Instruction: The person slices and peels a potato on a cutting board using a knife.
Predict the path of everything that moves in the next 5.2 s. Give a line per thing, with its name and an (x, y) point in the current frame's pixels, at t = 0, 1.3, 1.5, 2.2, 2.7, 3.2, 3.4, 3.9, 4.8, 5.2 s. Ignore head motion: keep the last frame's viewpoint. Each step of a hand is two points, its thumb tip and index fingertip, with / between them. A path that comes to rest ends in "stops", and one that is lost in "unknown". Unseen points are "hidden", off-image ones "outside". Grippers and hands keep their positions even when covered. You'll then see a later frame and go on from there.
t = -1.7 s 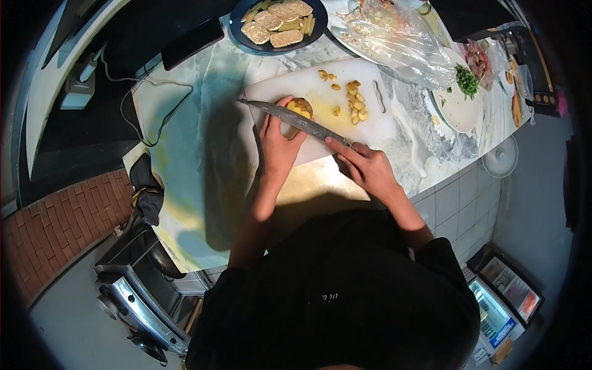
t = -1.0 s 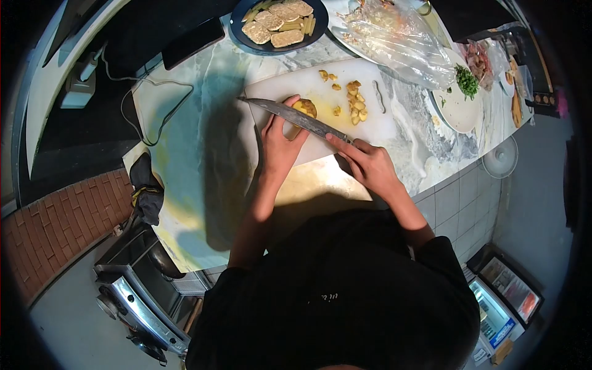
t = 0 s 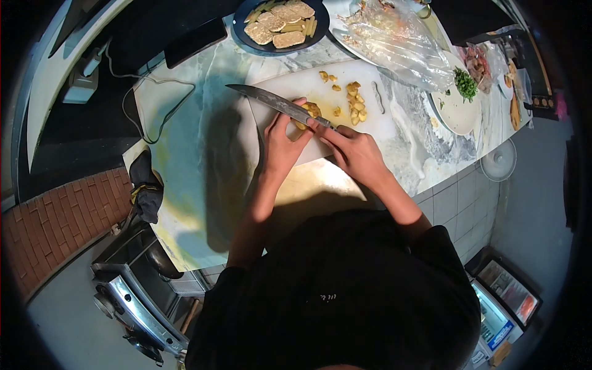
long kitchen knife: (296, 112) (313, 115) (308, 110) (321, 107) (324, 126) (324, 125) (323, 125) (322, 125) (324, 93) (319, 121)
right hand: (329, 144)/(311, 122) (337, 145)/(327, 124) (334, 141)/(324, 120) (346, 138)/(340, 121) (349, 157)/(339, 133) (353, 155)/(342, 136) (353, 156)/(344, 140) (350, 155)/(343, 141) (345, 123)/(338, 104) (347, 150)/(336, 131)

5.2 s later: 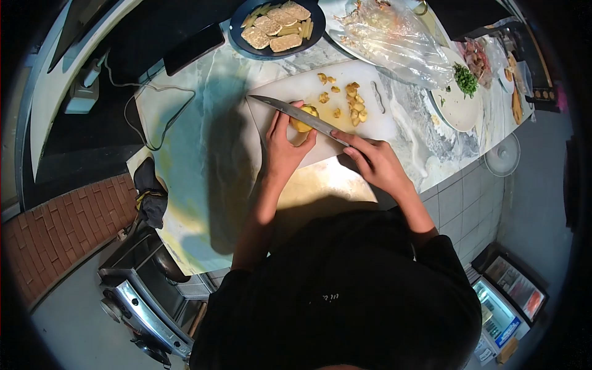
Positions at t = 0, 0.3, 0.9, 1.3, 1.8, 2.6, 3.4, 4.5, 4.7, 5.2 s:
long kitchen knife: (318, 124) (316, 128) (319, 127) (320, 127) (314, 118) (318, 126) (314, 120) (318, 103) (328, 88) (326, 84)
right hand: (347, 151)/(335, 133) (343, 156)/(333, 135) (349, 155)/(337, 136) (347, 154)/(337, 135) (343, 142)/(331, 126) (346, 152)/(336, 136) (343, 145)/(332, 131) (336, 128)/(334, 100) (323, 118)/(326, 102) (321, 114)/(322, 109)

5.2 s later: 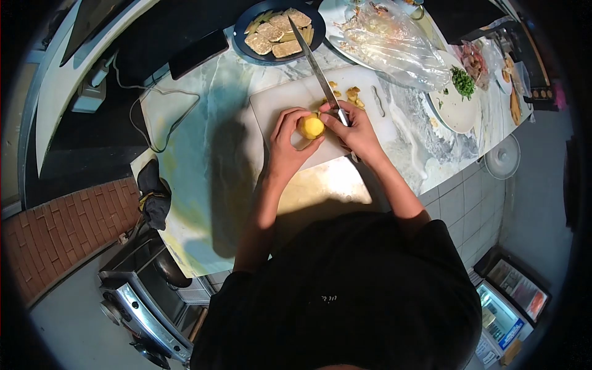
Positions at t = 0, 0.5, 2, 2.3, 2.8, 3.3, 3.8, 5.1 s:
long kitchen knife: (327, 88) (329, 87) (331, 121) (325, 119) (312, 124) (311, 126) (314, 111) (319, 127)
left hand: (320, 138)/(310, 113) (321, 137)/(309, 114) (318, 132)/(304, 113) (315, 130)/(305, 108) (309, 129)/(299, 105) (307, 128)/(301, 104) (312, 130)/(304, 108) (314, 134)/(303, 107)
right hand: (322, 117)/(323, 113) (324, 116)/(323, 118) (340, 139)/(337, 120) (335, 141)/(331, 123) (333, 152)/(325, 130) (335, 154)/(325, 133) (334, 142)/(325, 118) (343, 156)/(333, 133)

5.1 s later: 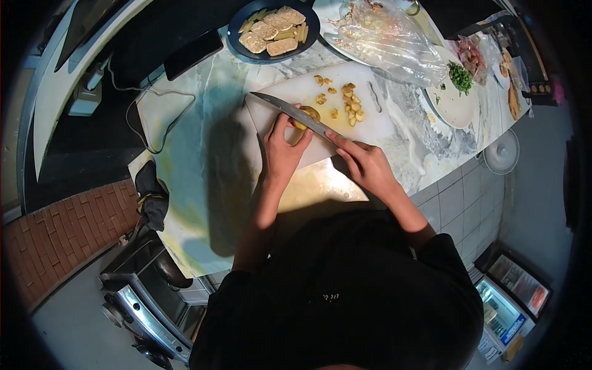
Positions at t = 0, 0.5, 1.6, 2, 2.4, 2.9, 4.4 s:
long kitchen knife: (314, 125) (309, 120) (313, 119) (324, 101) (315, 125) (318, 128) (313, 126)
right hand: (340, 154)/(328, 130) (336, 147)/(325, 128) (337, 147)/(328, 126) (343, 132)/(336, 114) (338, 153)/(330, 131) (342, 157)/(332, 136) (337, 156)/(327, 133)

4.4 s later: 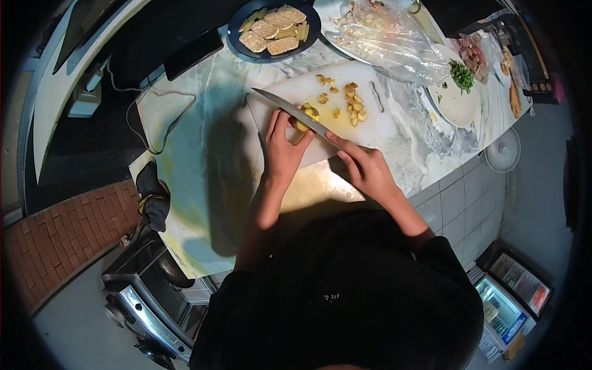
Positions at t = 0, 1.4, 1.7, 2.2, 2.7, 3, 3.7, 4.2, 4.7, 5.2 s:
long kitchen knife: (314, 126) (323, 107) (315, 124) (313, 123) (312, 122) (308, 118) (298, 102) (326, 105) (330, 99) (310, 125)
left hand: (311, 132)/(300, 106) (316, 129)/(304, 108) (309, 129)/(298, 107) (308, 130)/(299, 105) (310, 129)/(300, 105) (305, 129)/(299, 107) (311, 127)/(298, 107) (311, 126)/(299, 103) (316, 127)/(297, 110) (306, 130)/(290, 115)
right hand: (339, 156)/(329, 133) (340, 131)/(332, 114) (340, 154)/(331, 131) unknown

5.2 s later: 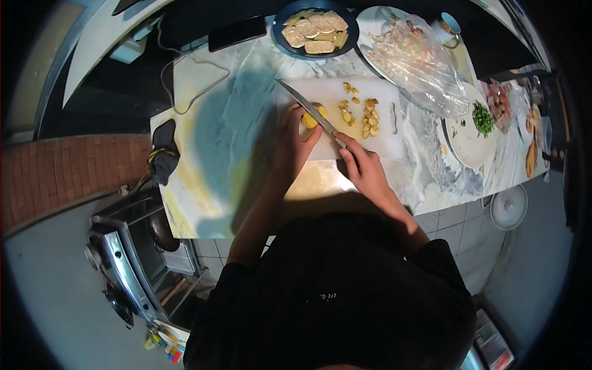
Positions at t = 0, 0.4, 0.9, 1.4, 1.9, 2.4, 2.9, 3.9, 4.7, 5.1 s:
long kitchen knife: (325, 124) (330, 135) (327, 152) (329, 151) (328, 152) (327, 150) (325, 148) (328, 149) stops
partly peeled potato: (314, 116) (319, 129) (317, 145) stops
left hand: (320, 128)/(309, 110) (327, 142)/(315, 123) (324, 155)/(310, 139) (327, 155)/(311, 136) (323, 156)/(312, 137) (326, 155)/(312, 138) (326, 156)/(314, 139) (326, 157)/(311, 142) (324, 154)/(310, 142) (324, 153)/(311, 141)
right hand: (343, 151)/(337, 133) (353, 162)/(344, 147) (352, 173)/(341, 159) (354, 173)/(343, 157) (353, 175)/(341, 159) (352, 175)/(341, 156) (356, 171)/(339, 154) (356, 169)/(345, 156) stops

